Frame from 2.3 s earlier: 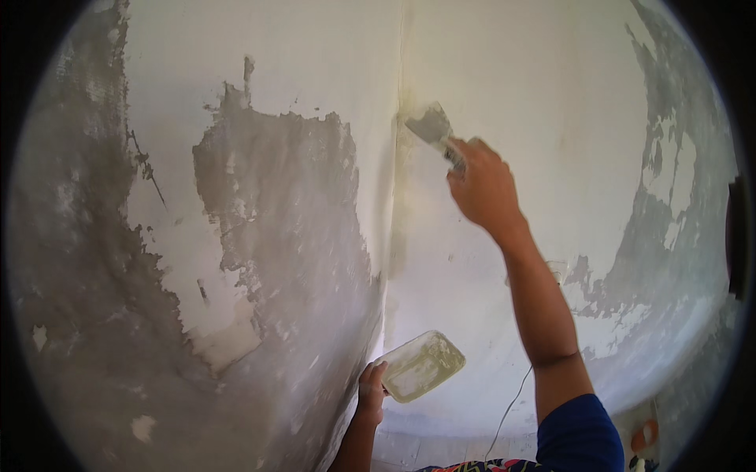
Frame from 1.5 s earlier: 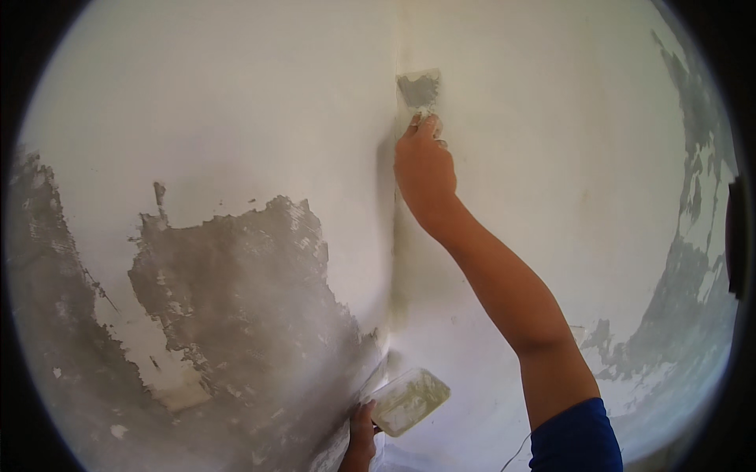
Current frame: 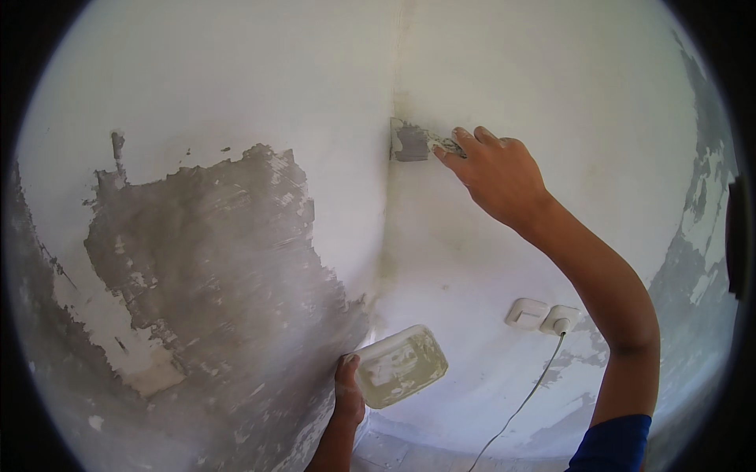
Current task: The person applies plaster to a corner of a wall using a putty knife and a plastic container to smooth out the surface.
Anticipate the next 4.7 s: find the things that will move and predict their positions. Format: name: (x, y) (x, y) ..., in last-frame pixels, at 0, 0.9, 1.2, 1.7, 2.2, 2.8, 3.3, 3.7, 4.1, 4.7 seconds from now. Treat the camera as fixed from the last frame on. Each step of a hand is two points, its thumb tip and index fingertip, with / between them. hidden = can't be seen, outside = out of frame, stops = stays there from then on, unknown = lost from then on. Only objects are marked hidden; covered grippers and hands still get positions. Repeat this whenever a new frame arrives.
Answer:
metal putty knife: (430, 143) (440, 124) (421, 121) (419, 152) (486, 303) (452, 424) (463, 432) (446, 425) (426, 447) (432, 433)
rectangular plastic plaster container: (399, 367) (403, 369) (398, 372) (396, 378) (395, 386) (403, 415) (365, 427) (395, 432) (383, 433) (383, 441)
left hand: (355, 359)/(362, 356) (358, 363)/(365, 357) (355, 365)/(363, 360) (346, 369)/(360, 362) (346, 386)/(364, 376) (359, 423)/(365, 412) (333, 442)/(330, 430) (374, 441)/(364, 425) (362, 421)/(352, 423) (360, 434)/(357, 438)
right hand: (475, 164)/(442, 147) (479, 144)/(457, 128) (466, 139)/(459, 138) (461, 185)/(460, 186) (522, 334)/(508, 307) (467, 441)/(462, 426) (473, 443)/(465, 435) (460, 433)/(449, 432) (435, 449)/(437, 460) (440, 440)/(433, 441)

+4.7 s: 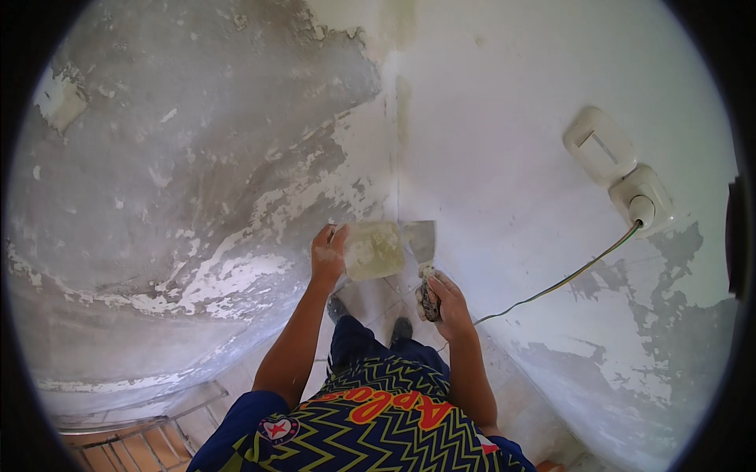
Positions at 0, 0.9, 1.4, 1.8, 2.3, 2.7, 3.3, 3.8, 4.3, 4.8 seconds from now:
metal putty knife: (425, 267) (416, 266) (405, 276) (401, 278) (400, 276) (408, 267) (401, 187) (393, 172) (376, 176) (398, 169)
rectangular plastic plaster container: (370, 249) (365, 251) (367, 238) (377, 246) (376, 250) (360, 249) (340, 252) (324, 262) (324, 270) (336, 255)
left hand: (346, 230)/(345, 235) (355, 249)/(353, 230) (352, 255)/(350, 232) (355, 254)/(354, 234) (345, 248)/(350, 233) (327, 239)/(334, 234) (311, 236)/(320, 235) (298, 246)/(311, 244) (296, 256)/(311, 256) (306, 236)/(323, 236)
right hand: (429, 280)/(422, 277) (429, 285)/(430, 271) (415, 287)/(405, 293) (413, 287)/(404, 295) (412, 286)/(406, 286) (410, 287)/(409, 276) (391, 206)/(394, 195) (376, 181)/(390, 177) (358, 195)/(370, 190) (384, 187)/(399, 175)

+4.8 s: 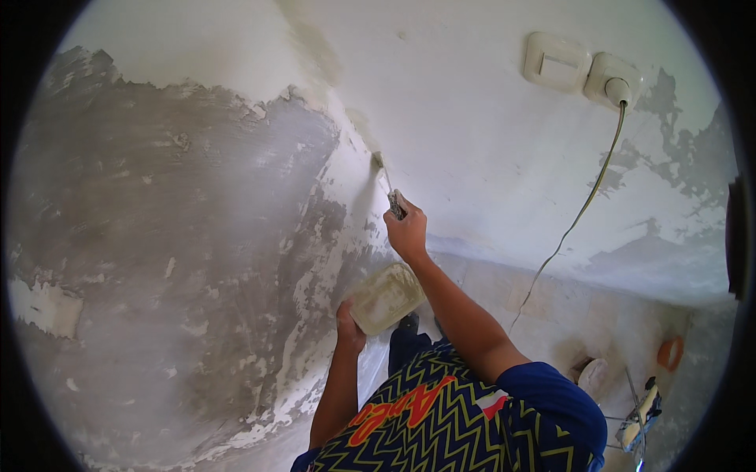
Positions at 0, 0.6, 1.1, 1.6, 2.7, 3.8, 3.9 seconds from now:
metal putty knife: (391, 192) (366, 191) (392, 214) (377, 180) (396, 197) (385, 188) (381, 187)
rectangular plastic plaster container: (385, 299) (369, 322) (390, 296) (380, 296) (384, 289) (378, 306) (378, 310)
left hand: (349, 298)/(363, 290) (338, 326)/(349, 316) (358, 291)/(375, 283) (344, 297)/(359, 288) (349, 290)/(362, 282) (344, 310)/(356, 300) (344, 314)/(356, 303)
right hand: (390, 215)/(395, 196) (356, 216)/(366, 203) (394, 242)/(397, 213) (377, 207)/(380, 185) (402, 218)/(403, 198) (388, 212)/(392, 189) (378, 210)/(386, 189)

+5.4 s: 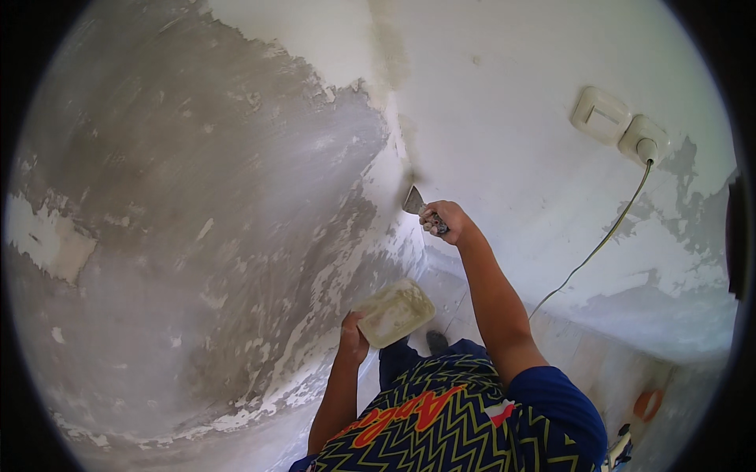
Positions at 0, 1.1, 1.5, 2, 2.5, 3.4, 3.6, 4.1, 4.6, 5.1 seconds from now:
metal putty knife: (424, 210) (426, 153) (432, 192) (397, 179) (455, 255) (423, 296) (439, 299) (476, 279) (443, 290) (452, 294)
rectangular plastic plaster container: (393, 313) (403, 309) (401, 308) (390, 313) (398, 280) (416, 271) (415, 272) (405, 269) (418, 265) (418, 261)
left hand: (361, 313)/(372, 304) (375, 309)/(384, 299) (370, 306)/(381, 297) (360, 312)/(368, 302) (363, 279)/(365, 270) (387, 252)/(389, 248) (390, 251)/(390, 248) (380, 252)/(376, 249) (406, 255)/(400, 244) (400, 255)/(396, 245)
right hand: (425, 208)/(426, 213) (439, 141)/(432, 149) (434, 207)/(426, 200) (380, 210)/(398, 180) (468, 286)/(456, 253) (444, 314)/(433, 303) (463, 310)/(453, 301) (501, 290)/(477, 280) (458, 308)/(449, 288) (472, 308)/(457, 293)

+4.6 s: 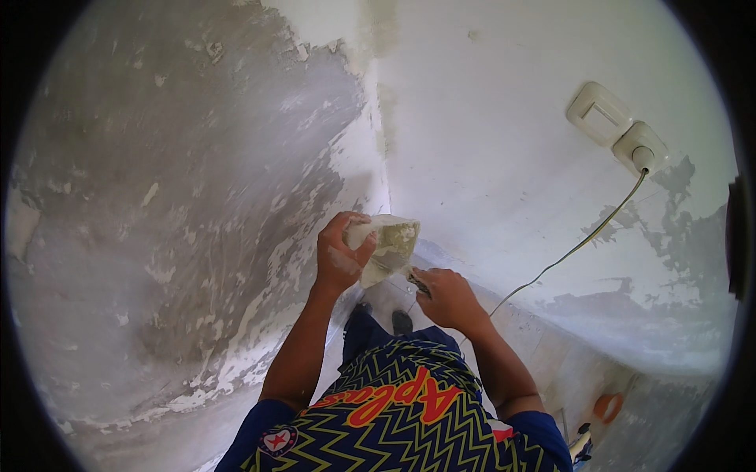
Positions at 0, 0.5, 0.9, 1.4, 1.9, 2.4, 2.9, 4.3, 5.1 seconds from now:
metal putty knife: (408, 274) (416, 279) (410, 261) (439, 284) (429, 228) (379, 154) (364, 141) (386, 153) (366, 146)
rectangular plastic plaster container: (383, 247) (383, 242) (390, 239) (371, 238) (362, 259) (354, 279) (348, 288) (364, 283) (350, 294)
left hand: (371, 234)/(365, 223) (364, 235)/(361, 224) (371, 236)/(368, 223) (348, 228)/(344, 220) (332, 247)/(332, 245) (324, 270)/(323, 271) (322, 276)/(322, 275) (340, 270)/(341, 270) (325, 281)/(326, 282)
right hand: (422, 294)/(414, 273) (436, 297)/(422, 279) (431, 281)/(417, 259) (466, 303)/(446, 283) (442, 243)/(429, 248) (370, 165)/(380, 152) (351, 152)/(368, 137) (373, 167)/(383, 152) (351, 158)/(353, 155)

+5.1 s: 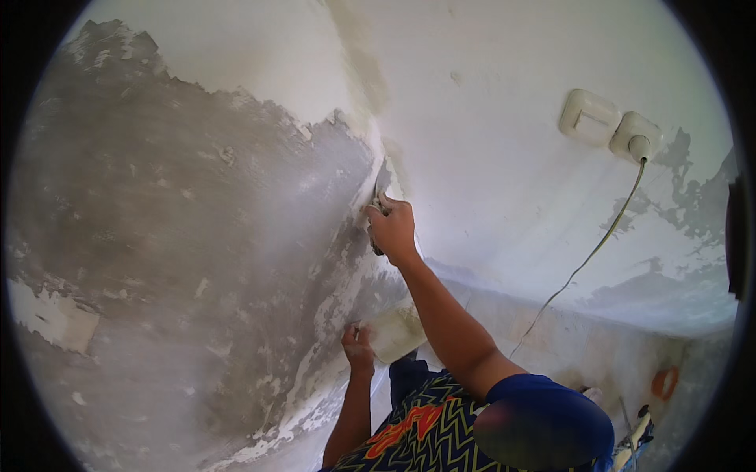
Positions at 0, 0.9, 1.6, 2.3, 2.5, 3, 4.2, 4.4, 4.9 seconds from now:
metal putty knife: (382, 196) (427, 226) (454, 288) (427, 291) (429, 291) (466, 281) outside hidden hidden
rectangular plastic plaster container: (393, 334) (398, 298) (398, 237) (415, 248) (416, 250) (411, 237) (421, 166) (427, 114) (457, 70)
left hand: (368, 326)/(369, 327) (365, 291)/(367, 290) (375, 253)/(366, 235) (384, 260)/(382, 238) (381, 258)/(382, 238) (361, 238)/(362, 228) (342, 160)/(370, 148) (331, 111)/(370, 99) (352, 65)/(400, 52)
right hand: (370, 211)/(371, 206) (433, 238)/(421, 223) (471, 283)/(453, 296) (436, 284)/(423, 297) (439, 283)/(426, 296) (479, 279)/(456, 290) outside unknown

